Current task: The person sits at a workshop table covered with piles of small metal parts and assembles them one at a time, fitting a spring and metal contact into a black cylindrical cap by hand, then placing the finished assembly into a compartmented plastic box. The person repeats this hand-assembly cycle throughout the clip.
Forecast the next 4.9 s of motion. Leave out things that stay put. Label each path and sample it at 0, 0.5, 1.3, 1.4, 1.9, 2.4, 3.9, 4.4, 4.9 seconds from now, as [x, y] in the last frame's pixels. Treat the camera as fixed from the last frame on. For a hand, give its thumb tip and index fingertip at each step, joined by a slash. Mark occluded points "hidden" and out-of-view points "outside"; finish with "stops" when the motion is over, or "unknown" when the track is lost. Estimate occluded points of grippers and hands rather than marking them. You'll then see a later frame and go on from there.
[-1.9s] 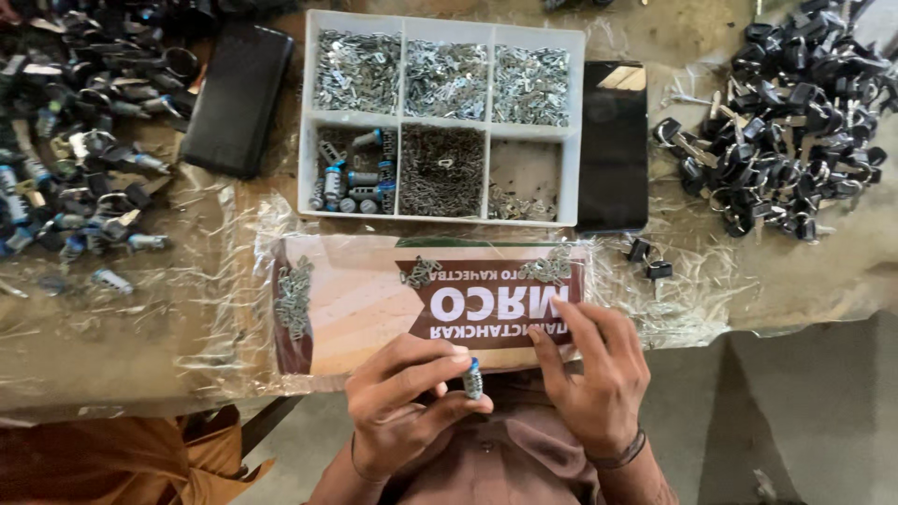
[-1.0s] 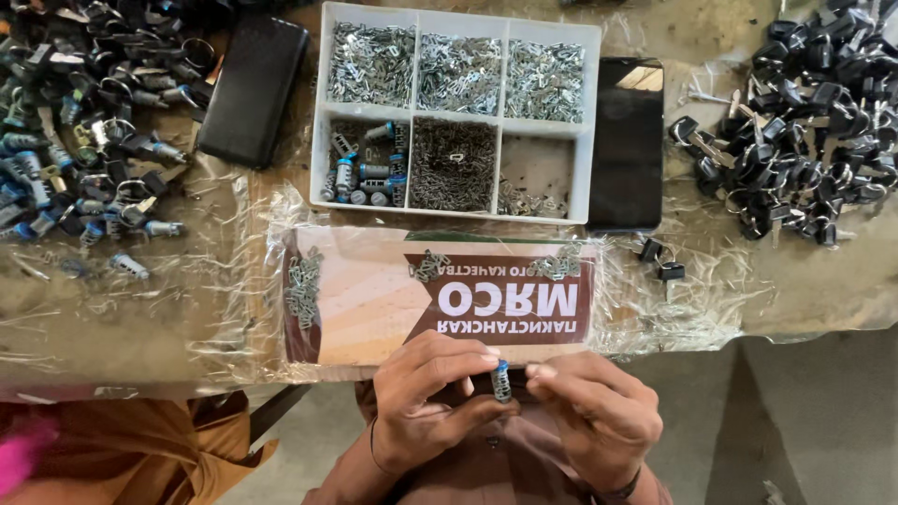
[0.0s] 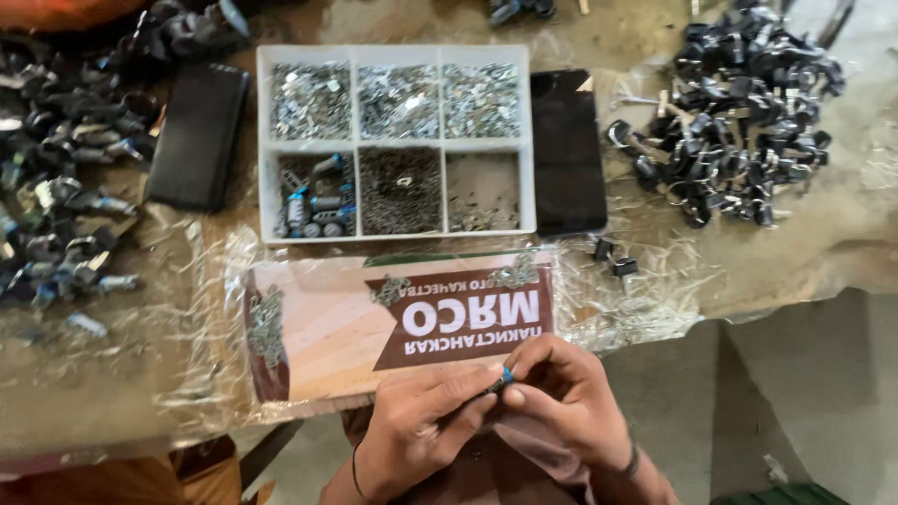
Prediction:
small lock cylinder with blue end: [501, 379] [467, 358] [462, 376] [458, 373] hidden hidden hidden hidden hidden
pair of black-headed keys: [615, 260] [601, 269] [490, 366] [486, 366] hidden hidden hidden hidden hidden
pair of black-headed keys: hidden hidden hidden hidden hidden hidden [584, 297] [599, 286] [615, 275]
left hand: [489, 400]/[494, 372] [465, 373]/[465, 350] [464, 379]/[459, 365] [458, 381]/[450, 368] [408, 362]/[382, 337] [402, 343]/[387, 322] [315, 210]/[310, 190] [315, 171]/[315, 151] [331, 194]/[321, 159]
right hand: [512, 396]/[515, 376] [592, 275]/[606, 263] [491, 372]/[493, 351] [488, 375]/[489, 352] [587, 214]/[609, 143] [705, 116]/[753, 69] [564, 276]/[563, 270] [592, 229]/[591, 230] [685, 240]/[700, 233]

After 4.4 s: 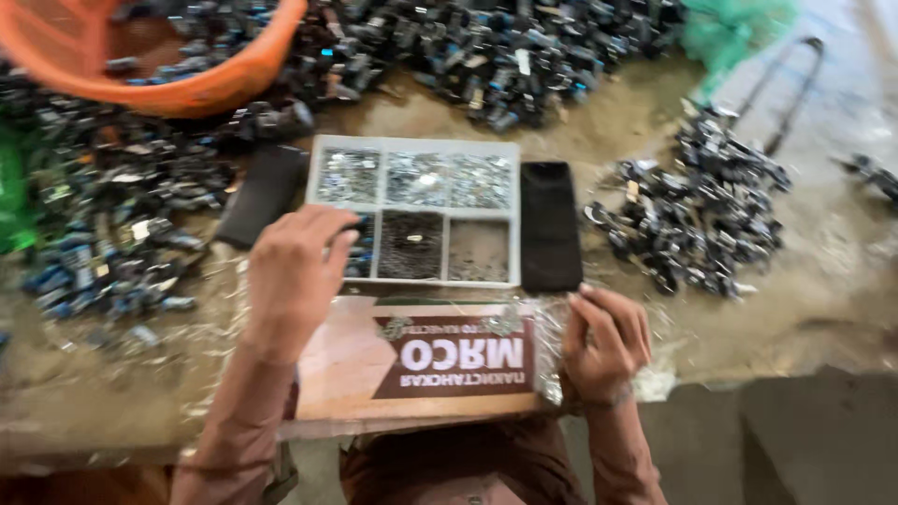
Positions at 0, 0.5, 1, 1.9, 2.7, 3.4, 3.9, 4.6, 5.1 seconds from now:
small lock cylinder with blue end: hidden hidden hidden [461, 355] [401, 253] [406, 272] [415, 271] [401, 259] [397, 260]
pair of black-headed keys: [588, 352] [601, 342] [584, 332] [588, 322] stops
left hand: [350, 234]/[352, 219] [360, 254]/[356, 226] [367, 246]/[360, 227] [439, 378]/[448, 328] [402, 272]/[391, 232] [419, 292]/[396, 250] [421, 292]/[403, 254] [405, 279]/[391, 241] [405, 280]/[388, 241]
right hand: [579, 298]/[576, 298] [662, 314]/[674, 308] [572, 328]/[585, 319] [483, 346]/[474, 328] [420, 248]/[421, 242] [436, 265]/[432, 269] [444, 264]/[444, 251] [419, 242]/[419, 231] [424, 268]/[422, 260]

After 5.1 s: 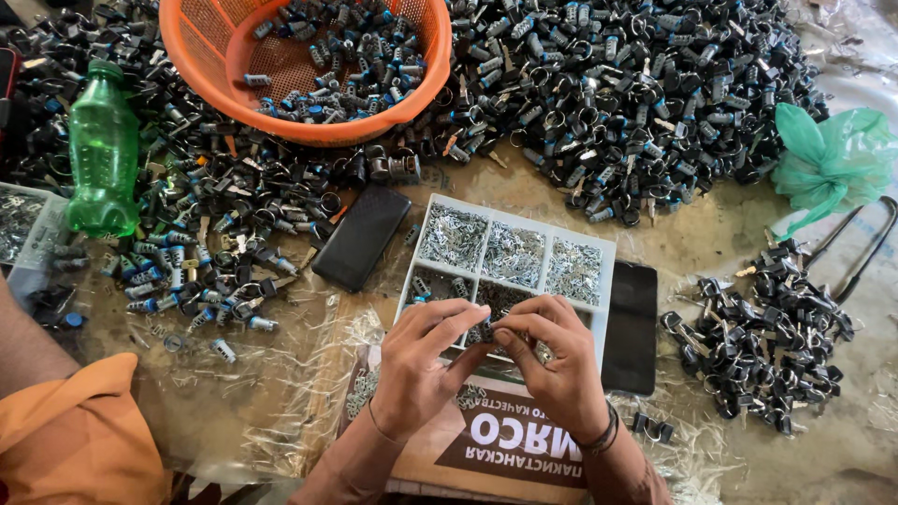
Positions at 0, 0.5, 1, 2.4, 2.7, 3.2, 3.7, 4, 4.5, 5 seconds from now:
small lock cylinder with blue end: [484, 328] [489, 339] [482, 327] [488, 336] [489, 338] [492, 340] [495, 341] stops
left hand: [484, 347]/[483, 310] [486, 349]/[492, 320] [480, 343]/[478, 308] [493, 353]/[486, 313] [494, 357]/[486, 317] [497, 356]/[493, 320] [496, 357]/[496, 320] stops
right hand: [500, 337]/[501, 328] [496, 341]/[498, 331] [508, 307]/[511, 298] [513, 344]/[514, 328] [514, 342]/[519, 331] [513, 345]/[518, 333] [515, 350]/[522, 335] stops

